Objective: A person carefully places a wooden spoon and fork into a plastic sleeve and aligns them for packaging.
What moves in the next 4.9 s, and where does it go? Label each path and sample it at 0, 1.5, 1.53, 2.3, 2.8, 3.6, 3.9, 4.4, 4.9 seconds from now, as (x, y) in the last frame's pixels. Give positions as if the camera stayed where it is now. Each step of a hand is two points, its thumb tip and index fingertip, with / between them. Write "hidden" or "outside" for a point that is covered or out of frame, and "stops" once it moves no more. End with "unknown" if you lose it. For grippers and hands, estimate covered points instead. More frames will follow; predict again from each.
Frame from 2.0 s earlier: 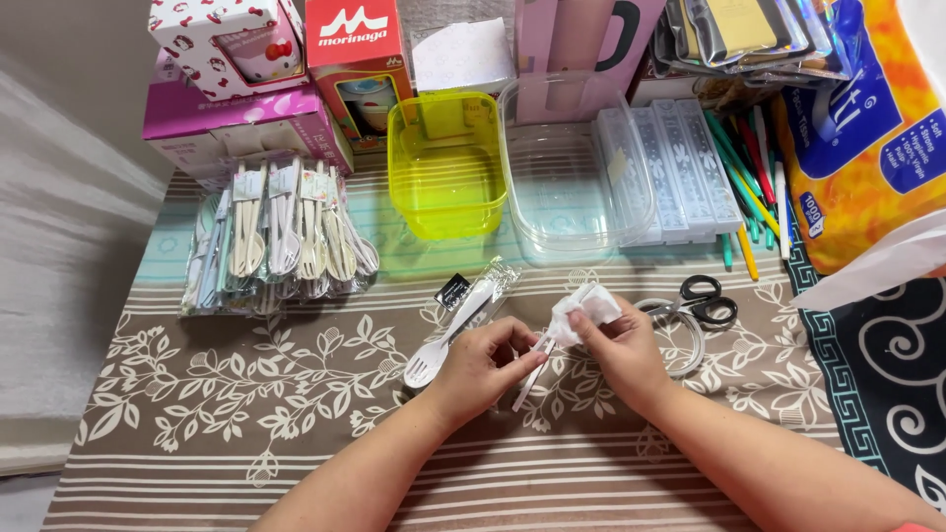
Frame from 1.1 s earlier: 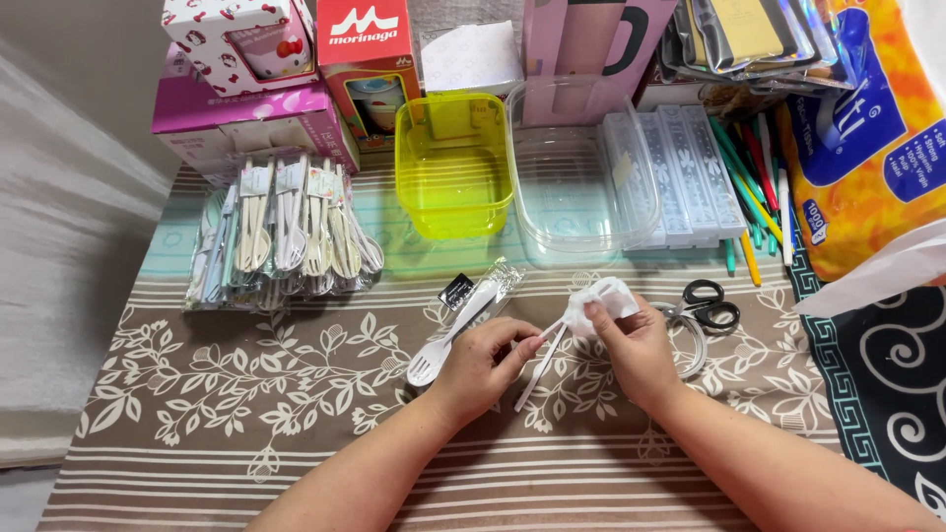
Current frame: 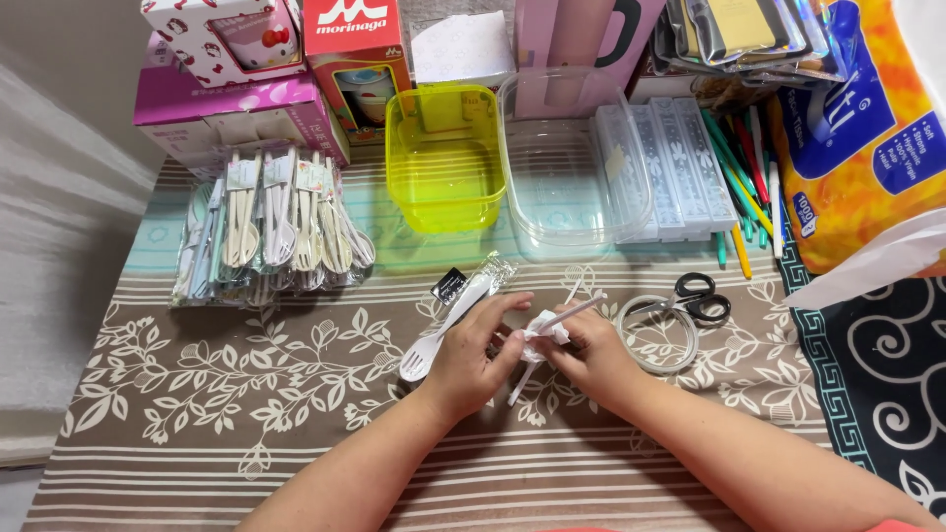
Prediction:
pale pink chopstick: (568, 313) (467, 288) (467, 289) (490, 287) (500, 307) (477, 311) (482, 306) stops
crumpled white tissue: (544, 334) (548, 337) (548, 336) (537, 362) (533, 364) (533, 360) stops
left hand: (522, 332)/(531, 297) (491, 297)/(490, 291) (493, 299)/(491, 295) (507, 317)/(522, 304) (517, 336)/(510, 318) (484, 304)/(465, 309) (482, 296)/(477, 292) (479, 298)/(474, 291) (472, 291)/(476, 261)
right hand: (532, 335)/(542, 336) (538, 340)/(555, 356) (538, 340)/(554, 355) (528, 369)/(538, 373) (527, 370)/(535, 371) (527, 361)/(534, 360) (529, 361)/(535, 360) (527, 361)/(536, 365) (527, 361)/(531, 357)

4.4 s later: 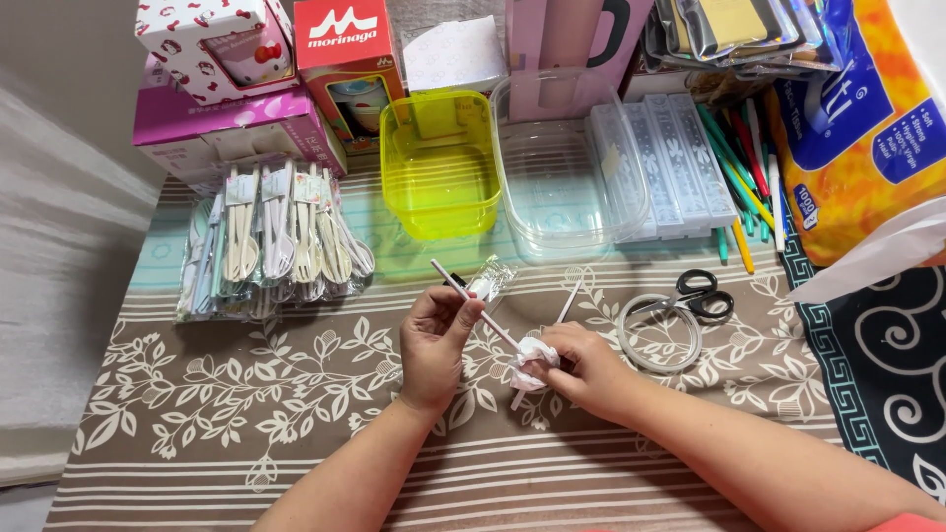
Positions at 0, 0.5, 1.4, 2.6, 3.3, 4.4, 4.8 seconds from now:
pale pink chopstick: (479, 310) (477, 306) (572, 299) (544, 277) (487, 310) (627, 293) (618, 269)
crumpled white tissue: (534, 361) (537, 360) (563, 343) (625, 270) (583, 279) stops
clear plastic sleeve with spoon and fork: (482, 287) (482, 287) (482, 287) (482, 287) (482, 287) (484, 312) (496, 346)
left hand: (477, 302)/(473, 295) (469, 296)/(473, 266) (550, 371)/(535, 305) (471, 285)/(485, 282) (402, 280)/(416, 287) (505, 310)/(488, 289) (508, 311)/(511, 297)
right hand: (527, 364)/(537, 368) (528, 364)/(532, 360) (544, 348)/(547, 346) (621, 258)/(617, 266) (599, 302)/(578, 276) (572, 312)/(560, 296) (705, 253)/(675, 235)

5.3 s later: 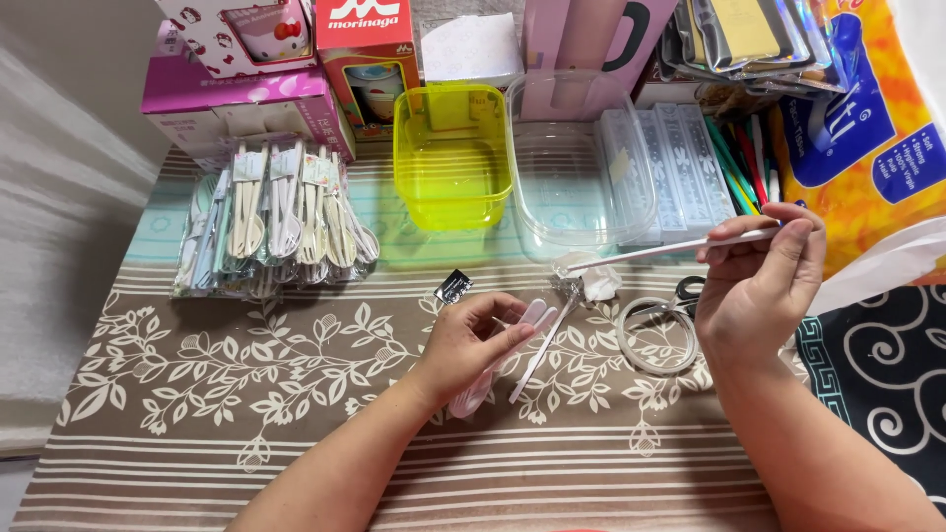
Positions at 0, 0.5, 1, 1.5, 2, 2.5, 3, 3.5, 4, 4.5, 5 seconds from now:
pale pink chopstick: (673, 248) (649, 262) (576, 295) (554, 318) (538, 321) hidden hidden hidden hidden hidden hidden
pale pink chopstick: (545, 341) (545, 341) (545, 341) (545, 341) (545, 341) (545, 341) (530, 334) (516, 351) (535, 343) (565, 310) (563, 322)
crumpled white tissue: (590, 276) (590, 276) (590, 276) (590, 276) (590, 276) (583, 271) (534, 310) (541, 345) (577, 279) (583, 287) (536, 326)
clear plastic sleeve with spoon and fork: (503, 349) (501, 354) (502, 349) (484, 350) (479, 347) (478, 303) (459, 321) stops
left hand: (533, 332)/(529, 316) (538, 344)/(536, 318) (535, 337)/(538, 298) (532, 340)/(541, 305) (534, 339)/(542, 302) (503, 320)/(496, 269) (529, 354)/(516, 346) (534, 356)/(540, 337) (526, 399)/(542, 387) (555, 374)/(552, 364) (547, 356)/(533, 304)
right hand: (804, 223)/(768, 215) (766, 217)/(729, 218) (640, 250)/(619, 245) (600, 279)/(601, 262) (604, 273)/(576, 286) (594, 285)/(592, 272) (557, 333)/(549, 320) (532, 354)/(534, 352) (590, 281)/(581, 289) (593, 305)/(594, 317) (551, 328)/(545, 325)

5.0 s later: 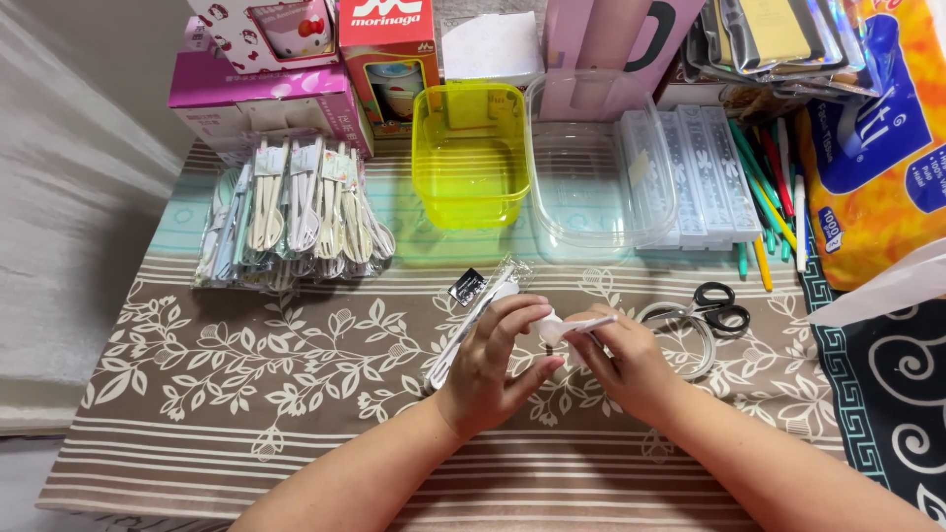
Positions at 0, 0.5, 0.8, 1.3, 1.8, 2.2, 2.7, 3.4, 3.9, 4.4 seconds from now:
pale pink chopstick: (582, 325) (576, 346) (556, 350) (540, 340) (546, 305) (615, 312) (607, 311) (550, 360) (540, 331) (532, 341)
crumpled white tissue: (551, 328) (564, 349) (547, 352) (536, 313) (600, 299) (669, 272) (694, 255) (566, 341) (560, 341) (594, 291)
left hand: (563, 358)/(551, 306) (557, 351)/(567, 342) (559, 355)/(566, 332) (516, 352)/(517, 350) (468, 303)/(460, 298) (555, 339)/(543, 333) (555, 346)/(559, 338) (565, 359)/(560, 364) (554, 342)/(557, 334) (543, 326)/(537, 324)
right hand: (568, 330)/(562, 327) (558, 361)/(552, 358) (554, 360)/(552, 360) (552, 338)/(552, 322) (622, 298)/(606, 304) (716, 262)/(677, 273) (748, 242)/(713, 243) (563, 354)/(568, 350) (554, 351)/(556, 339) (591, 306)/(597, 272)

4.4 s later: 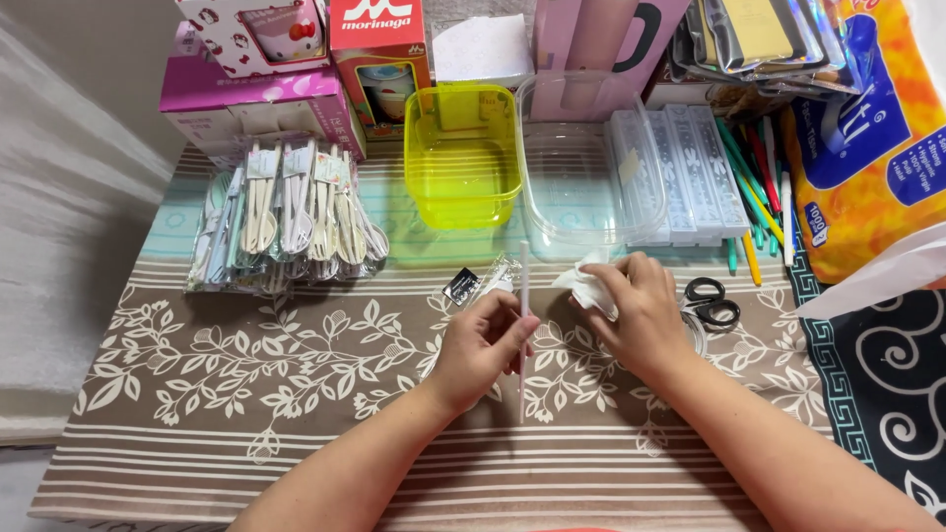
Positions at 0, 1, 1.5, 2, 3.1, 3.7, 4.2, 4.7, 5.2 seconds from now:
pale pink chopstick: (523, 332) (681, 265) (679, 248) (647, 273) (545, 331) hidden hidden hidden hidden
crumpled white tissue: (587, 288) (582, 315) stops
clear plastic sleeve with spoon and fork: (488, 291) (500, 322) (515, 328) (520, 336) (517, 345) (502, 360) (492, 369) (495, 368) (509, 360)
small black label card: (461, 285) (461, 285) (461, 285) (461, 285) (461, 285) (461, 284) (463, 296) (509, 297) (565, 290)
left hand: (537, 323)/(530, 322) (517, 317)/(506, 299) (536, 336)/(534, 313) (543, 351)/(542, 321) (542, 345)/(541, 308) (469, 302)/(455, 272) (467, 309)/(456, 277) (497, 299)/(496, 296) (525, 347)/(503, 334)
right hand: (584, 304)/(589, 270) (736, 266)/(713, 260) (752, 233)/(733, 238) (712, 234)/(689, 245) (586, 289)/(590, 284) (564, 307)/(572, 305) (555, 319)/(560, 293) (551, 321)/(551, 304) (582, 296)/(584, 290)

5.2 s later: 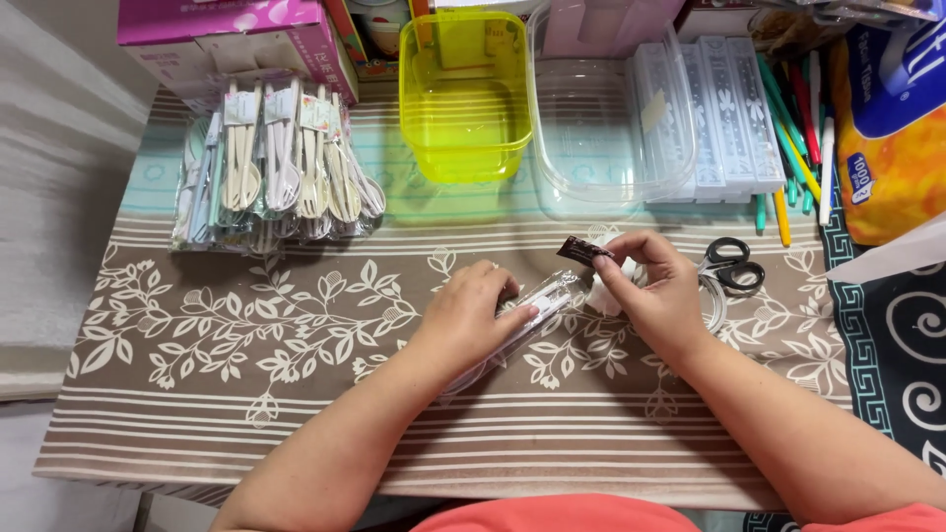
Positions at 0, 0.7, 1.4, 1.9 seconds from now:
small black label card: (582, 253) (605, 255) (572, 275) (549, 285)
left hand: (534, 311)/(511, 296) (541, 311)/(542, 290) (539, 301)/(544, 278) (538, 297)/(546, 276)
right hand: (598, 258)/(600, 251) (617, 237)/(601, 229) (590, 266)/(590, 256) (574, 282)/(565, 275)

